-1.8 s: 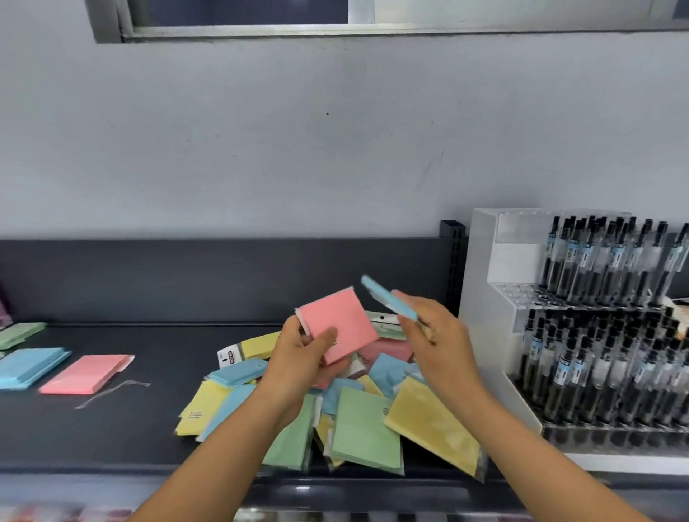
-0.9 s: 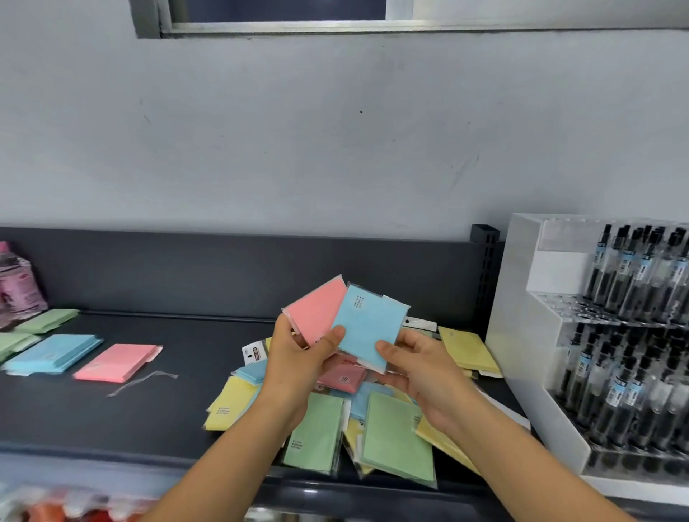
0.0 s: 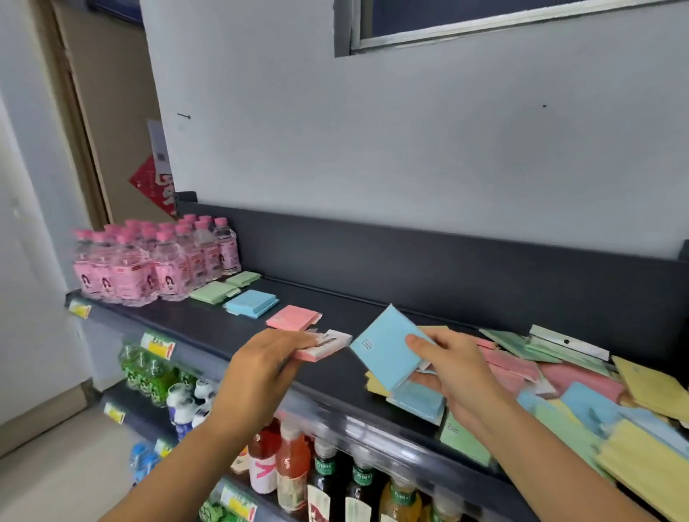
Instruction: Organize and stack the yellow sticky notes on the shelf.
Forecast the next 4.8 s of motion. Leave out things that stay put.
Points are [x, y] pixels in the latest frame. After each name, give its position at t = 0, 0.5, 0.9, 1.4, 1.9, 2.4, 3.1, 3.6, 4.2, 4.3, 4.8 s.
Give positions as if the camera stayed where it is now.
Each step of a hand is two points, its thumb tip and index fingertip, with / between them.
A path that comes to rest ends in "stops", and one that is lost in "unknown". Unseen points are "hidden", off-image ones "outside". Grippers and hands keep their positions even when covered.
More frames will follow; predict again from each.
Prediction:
pink square sticky note pad: [322, 344] [162, 325] [140, 311] [198, 272] [216, 249] [206, 257] [236, 251] [296, 310] [299, 315] stops
blue square sticky note pad: [391, 347] [282, 331] [248, 312] [262, 286] [266, 292] [258, 299] stops
left hand: [296, 360]/[312, 341] [162, 327]/[158, 317] [145, 313]/[138, 302] [201, 275]/[196, 264] [221, 253]/[214, 242] [218, 261]/[216, 252] [233, 253]/[246, 247] [262, 288]/[276, 280] [282, 316]/[293, 311] [288, 315]/[301, 310] [370, 365]/[389, 352]
right hand: [405, 339]/[400, 337] [295, 323]/[297, 322] [263, 302]/[265, 300] [274, 277]/[272, 277] [265, 268]/[257, 273] [266, 276]/[265, 277] [256, 256]/[257, 254] [311, 314]/[313, 319] [316, 308]/[333, 304] [321, 309]/[336, 305] [445, 391]/[472, 378]

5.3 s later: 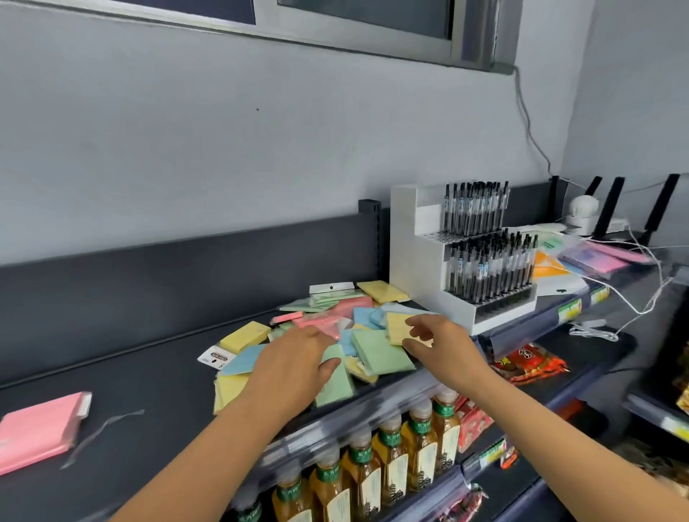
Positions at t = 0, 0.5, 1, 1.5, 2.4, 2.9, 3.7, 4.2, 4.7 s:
large green sticky note pack: [335, 295] [335, 295] [344, 298] [335, 267] [247, 314] [154, 357] outside [1, 333] [61, 345]
yellow sticky note pad: [382, 292] [382, 292] [372, 287] [369, 271] [298, 295] [229, 316] [121, 353] [146, 357] [148, 356]
left hand: [341, 351]/[339, 328] [333, 295]/[322, 288] [341, 300]/[325, 301] [320, 269]/[314, 277] [233, 333]/[236, 346] [130, 384]/[135, 386] outside outside/[0, 347] [1, 413]/[45, 356]
right hand: [402, 337]/[404, 316] [381, 291]/[384, 274] [366, 298]/[379, 285] [379, 273]/[375, 272] [317, 289]/[305, 288] [253, 308]/[237, 310] [146, 342]/[127, 341] [172, 361]/[145, 358] [109, 312]/[107, 330]

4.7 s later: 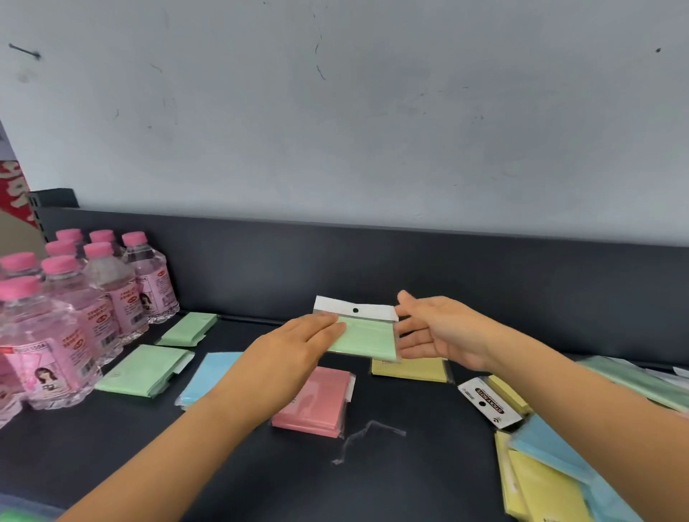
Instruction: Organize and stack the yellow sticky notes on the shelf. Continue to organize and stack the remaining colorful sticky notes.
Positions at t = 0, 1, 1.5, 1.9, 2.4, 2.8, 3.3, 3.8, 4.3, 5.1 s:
large green sticky note pack: [360, 333] [202, 336] [122, 401] [66, 452] stops
large green sticky note pack: [637, 381] [637, 381] [637, 381] [637, 381] [637, 381] [637, 381] [637, 381] [637, 381] [637, 381] [686, 383]
left hand: [296, 369]/[334, 329] [167, 338]/[179, 316] [75, 393]/[99, 378] [24, 440]/[23, 435] [53, 436]/[61, 439] [170, 449]/[168, 439] [436, 488]/[430, 433] outside/[669, 400] [639, 378]/[635, 365] [678, 395]/[625, 378]
right hand: [393, 303]/[383, 320] [240, 334]/[238, 321] [162, 389]/[159, 373] [107, 425]/[110, 408] [126, 402]/[129, 372] [281, 408]/[285, 374] [640, 491]/[627, 432] outside outside outside

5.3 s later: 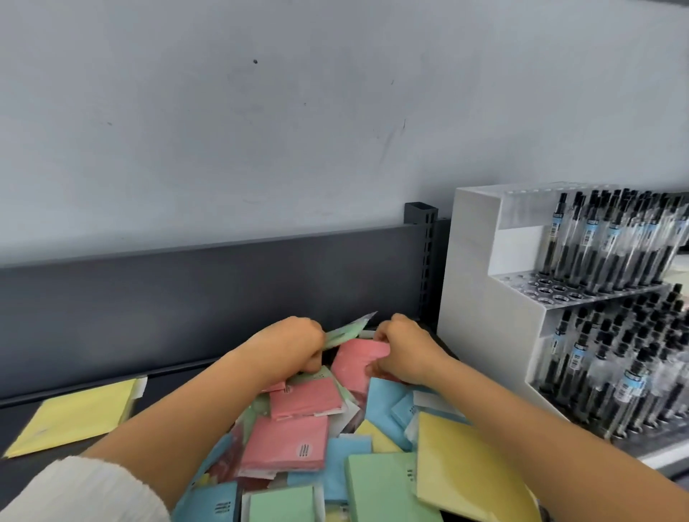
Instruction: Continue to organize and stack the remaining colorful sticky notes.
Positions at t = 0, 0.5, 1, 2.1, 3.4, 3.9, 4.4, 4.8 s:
large green sticky note pack: [347, 332] [244, 277] outside outside outside outside outside outside
large pink sticky note pack: [358, 363] [342, 305] [245, 383] outside outside outside outside outside
left hand: [307, 348]/[306, 350] [214, 279]/[212, 277] outside outside outside outside outside outside
right hand: [360, 370]/[374, 345] [351, 297]/[359, 284] [246, 365]/[244, 341] outside outside outside outside outside

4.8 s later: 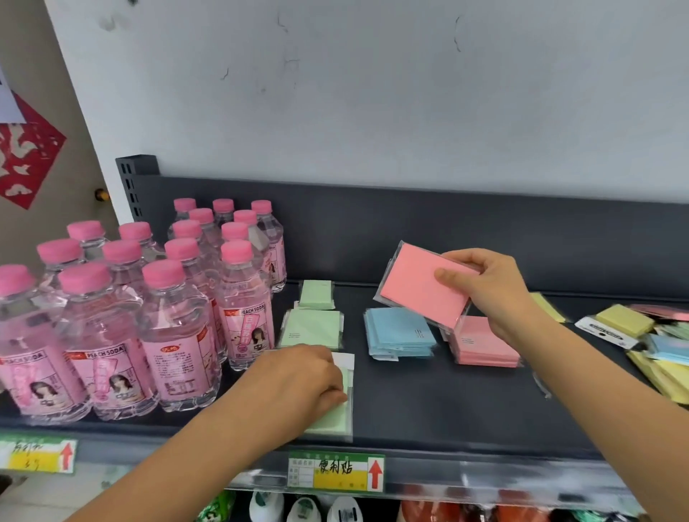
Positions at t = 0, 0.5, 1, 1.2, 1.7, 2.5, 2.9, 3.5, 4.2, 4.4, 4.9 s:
large green sticky note pack: [332, 400] [291, 393] stops
large pink sticky note pack: [426, 284] [516, 400] [512, 406] [502, 399] stops
left hand: [356, 384]/[348, 379] [486, 394]/[476, 363] [524, 415]/[508, 378] [563, 395]/[548, 364] outside outside outside outside outside outside outside
right hand: [436, 270]/[441, 258] [517, 387]/[505, 372] [508, 375]/[521, 356] [554, 356]/[561, 341] outside outside outside outside outside outside outside

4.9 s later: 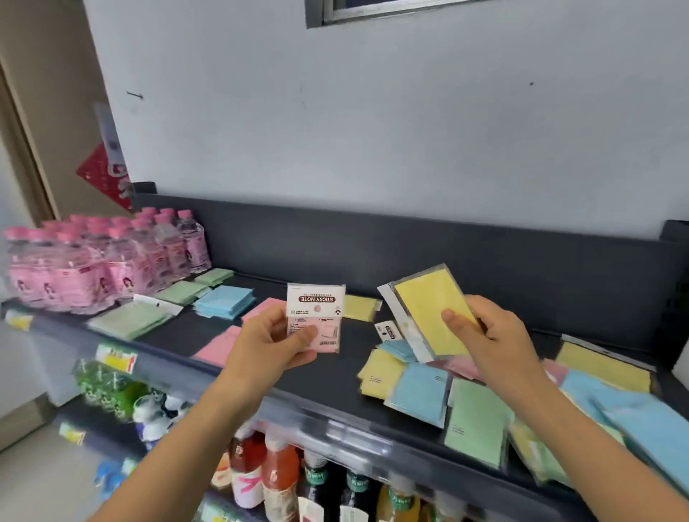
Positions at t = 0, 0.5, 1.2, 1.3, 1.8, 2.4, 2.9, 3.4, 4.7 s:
large yellow sticky note pack: [433, 312] [257, 325] [194, 337] [199, 335] [265, 275] [316, 232] [295, 239] [275, 295] [322, 295]
small pink sticky note pack: [314, 317] [141, 338] [94, 346] [109, 343] [217, 284] [303, 289] [296, 295] stops
left hand: [313, 331]/[315, 311] [133, 349]/[136, 333] [85, 357]/[85, 338] [103, 352]/[100, 335] [211, 295]/[216, 286] [283, 284]/[292, 288] [288, 280]/[295, 281] [225, 286]/[228, 295] [244, 283]/[257, 279]
right hand: [445, 306]/[438, 314] [289, 323]/[285, 352] [222, 336]/[220, 347] [232, 333]/[228, 353] [290, 278]/[281, 279] [332, 232]/[329, 234] [314, 247]/[307, 241] [318, 329]/[298, 306] [354, 318]/[348, 299]

